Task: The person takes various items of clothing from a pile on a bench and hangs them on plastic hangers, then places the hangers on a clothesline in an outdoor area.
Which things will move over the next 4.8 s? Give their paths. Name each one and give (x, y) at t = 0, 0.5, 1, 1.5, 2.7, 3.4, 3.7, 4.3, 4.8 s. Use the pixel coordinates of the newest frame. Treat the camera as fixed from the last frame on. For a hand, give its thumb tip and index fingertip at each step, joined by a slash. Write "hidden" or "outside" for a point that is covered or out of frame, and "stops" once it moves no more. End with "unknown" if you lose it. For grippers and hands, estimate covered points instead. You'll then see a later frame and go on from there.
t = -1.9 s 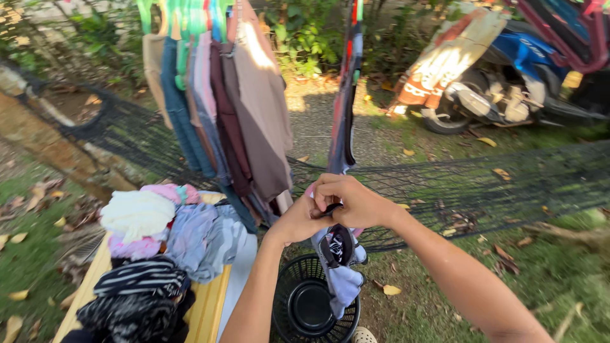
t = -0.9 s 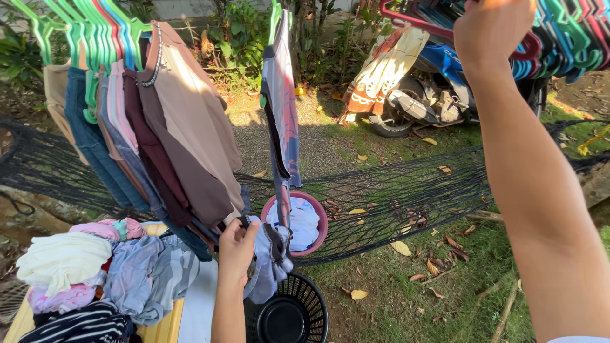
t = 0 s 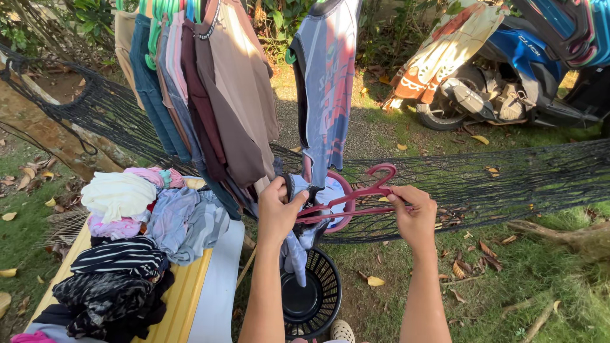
blue 'Team 18' sleeveless jersey: (297, 229) (288, 239) (318, 233) (322, 228) (319, 234) (305, 224) (306, 225) (326, 227) (348, 207)
maroon plastic hanger: (360, 197) (367, 203) (358, 197) (375, 174) (335, 199) (311, 178) (317, 183) (337, 160) (374, 143)
left hand: (306, 194)/(300, 188) (297, 199)/(292, 194) (306, 203)/(289, 200) (315, 190)/(312, 184) (267, 210)/(269, 201) (257, 193)/(255, 185) (255, 197)/(259, 186) (277, 169)/(277, 160) (306, 155)/(288, 146)
right hand: (390, 196)/(393, 187) (396, 202)/(397, 193) (384, 197)/(386, 190) (389, 191)/(401, 190) (386, 198)/(388, 198) (362, 195)/(361, 171) (372, 174)/(366, 171) (392, 187)/(393, 167) (429, 171)/(426, 161)

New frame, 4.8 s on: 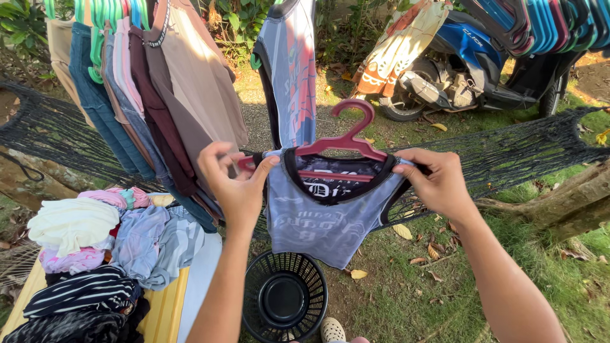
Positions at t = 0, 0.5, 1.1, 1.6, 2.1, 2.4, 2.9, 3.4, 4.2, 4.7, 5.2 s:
blue 'Team 18' sleeveless jersey: (324, 210) (369, 184) (373, 109) (368, 79) (349, 100) stops
maroon plastic hanger: (341, 146) (402, 90) outside outside (380, 9) (380, 9) (380, 9) hidden hidden hidden hidden
blue and pink Nike sleeveless jersey: (139, 238) (139, 238) (139, 238) (139, 238) (139, 238) (139, 238) (139, 238) (139, 238) (143, 236) (156, 225) (191, 221)
black plastic hanger: hidden hidden hidden hidden hidden (495, 4) (482, 32) (453, 79) (399, 168) (321, 214) (279, 215)
left hand: (277, 162)/(257, 155) (308, 207)/(293, 183) (288, 196)/(268, 163) (262, 219)/(248, 194) (267, 214)/(255, 191) (264, 215)/(252, 192) (240, 217)/(225, 196) (182, 249)/(158, 235) (176, 259)/(168, 254) (167, 228)/(157, 208) (151, 212)/(150, 158)
right hand: (397, 166)/(394, 157) (470, 111)/(474, 101) outside (415, 11)/(422, 9) (466, 19)/(473, 16) (523, 2)/outside (506, 12)/(501, 20) (419, 81)/(412, 88) (381, 161)/(372, 165) (314, 232)/(302, 222) (270, 254)/(276, 227)

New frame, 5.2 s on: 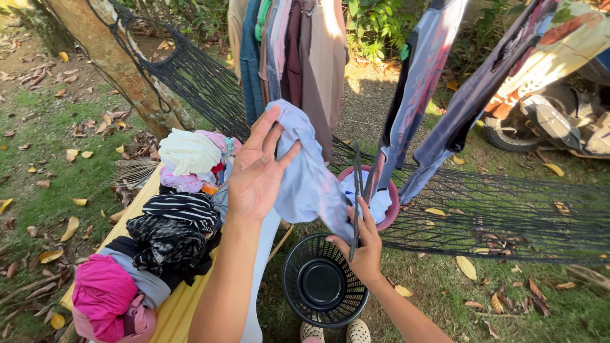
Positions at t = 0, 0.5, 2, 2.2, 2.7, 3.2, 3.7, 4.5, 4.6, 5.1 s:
blue and pink Nike sleeveless jersey: (305, 176) (345, 204) (333, 235) (335, 235) (376, 224) (374, 204) (372, 216) (348, 211) (349, 214) (377, 233)
black plastic hanger: (357, 200) (378, 171) (377, 173) (376, 171) (393, 163) (447, 158) (434, 176) (452, 203) (419, 204) (405, 199)
left hand: (269, 158)/(275, 112) (322, 172)/(321, 151) (367, 177)/(355, 183) (372, 160)/(355, 169) (317, 193)/(319, 213) (318, 176)/(322, 179) (321, 179)/(311, 165) (341, 197)/(328, 140) (347, 199)/(333, 141) (361, 207)/(358, 183)
right hand: (338, 233)/(351, 210) (377, 192)/(372, 191) (366, 202)/(367, 162) (351, 195)/(353, 181) (380, 168)/(379, 173) (429, 168)/(427, 173) (429, 188)/(429, 191) (455, 205)/(456, 200) (437, 205)/(438, 200) (419, 196)/(418, 195)

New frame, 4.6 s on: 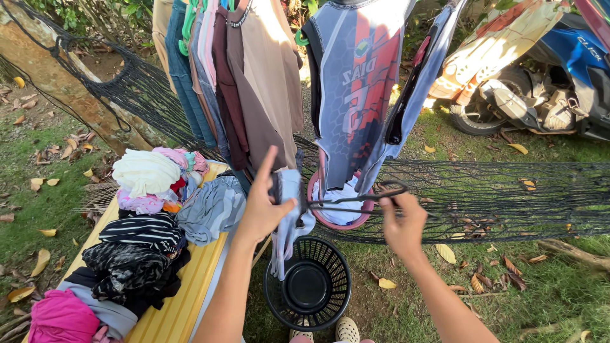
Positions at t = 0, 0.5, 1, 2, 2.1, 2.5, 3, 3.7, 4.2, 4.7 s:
blue and pink Nike sleeveless jersey: (289, 217) (322, 231) (328, 228) (297, 237) (298, 242) (303, 231) (294, 218) (307, 224) (366, 207) (483, 200)
black plastic hanger: (367, 198) (354, 195) (366, 189) (322, 183) (317, 188) (303, 188) (303, 184) (315, 170) (403, 147) (558, 71)
left hand: (294, 202)/(274, 146) (310, 208)/(305, 184) (317, 202)/(317, 195) (258, 207)/(258, 202) (247, 212)/(249, 206) (240, 215)/(242, 206) (237, 208)/(241, 200) (250, 190)/(249, 182) (327, 151)/(326, 140) (382, 175)/(380, 136)
right hand: (384, 197)/(384, 193) (366, 191)/(365, 190) (378, 185)/(381, 183) (343, 209)/(342, 196) (353, 205)/(349, 196) (361, 210)/(353, 196) (363, 186)/(358, 181) (382, 175)/(378, 172) (472, 192)/(471, 193) outside

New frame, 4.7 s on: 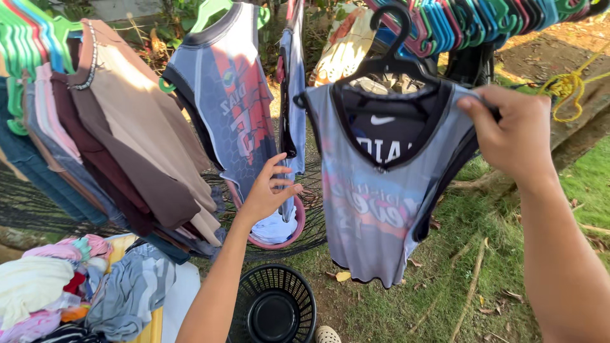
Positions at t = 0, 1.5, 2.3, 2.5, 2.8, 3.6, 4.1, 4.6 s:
blue and pink Nike sleeveless jersey: (381, 181) (320, 111) stops
grey patterned sleeveless jersey: (132, 291) (132, 291) (132, 291) (132, 291) (132, 291) (132, 288) (145, 270) (184, 262)
maroon plastic hanger: hidden (386, 15) (409, 29) (394, 69) (277, 169) (241, 205) (267, 209) (263, 209)
left hand: (300, 189)/(284, 154) (254, 201)/(237, 177) (233, 205)/(218, 185) (222, 217)/(207, 201) (205, 255)/(188, 249) (141, 306)/(147, 311) (105, 265)/(121, 263) (132, 246)/(151, 236)
right hand: (463, 99)/(467, 100) (413, 12)/outside (417, 53)/(422, 46) (390, 117)/(395, 104) (300, 192)/(304, 187) (257, 229)/(252, 224) (260, 236)/(260, 236) (248, 257)/(255, 224)

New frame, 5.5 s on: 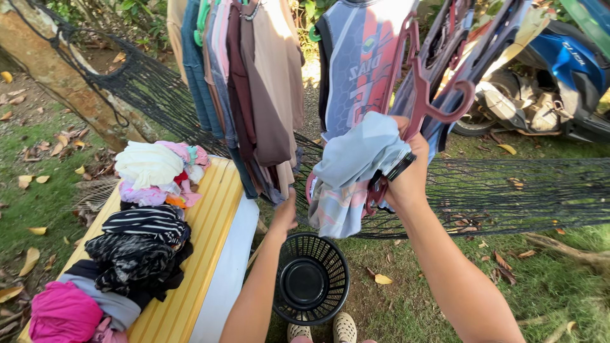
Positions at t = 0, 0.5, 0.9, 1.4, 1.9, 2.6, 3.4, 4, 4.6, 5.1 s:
grey patterned sleeveless jersey: (355, 171) (360, 202) (346, 197) (338, 215) (328, 199) (355, 219) (343, 220) (351, 210) (366, 209) (344, 206)
maroon plastic hanger: (412, 100) (408, 131) (384, 200) (372, 171) (367, 152) (398, 116) (368, 165) (397, 164) (447, 144) (407, 171)
left hand: (293, 191)/(296, 206) (312, 201)/(310, 192) (318, 181)/(307, 169) (341, 196)/(333, 185) (324, 193)/(324, 167) (352, 211)/(343, 218) (357, 185)/(358, 178) (300, 190)/(295, 170) (305, 193)/(302, 188) (312, 174)/(314, 158)
right hand: (382, 131)/(379, 127) (388, 174)/(389, 163) (378, 221)/(370, 194) (356, 183)/(356, 181) (346, 178)/(344, 161) (371, 150)/(374, 144) (355, 200)/(365, 191) (388, 170)/(385, 176) (428, 158)/(431, 164) (410, 188)/(410, 181)

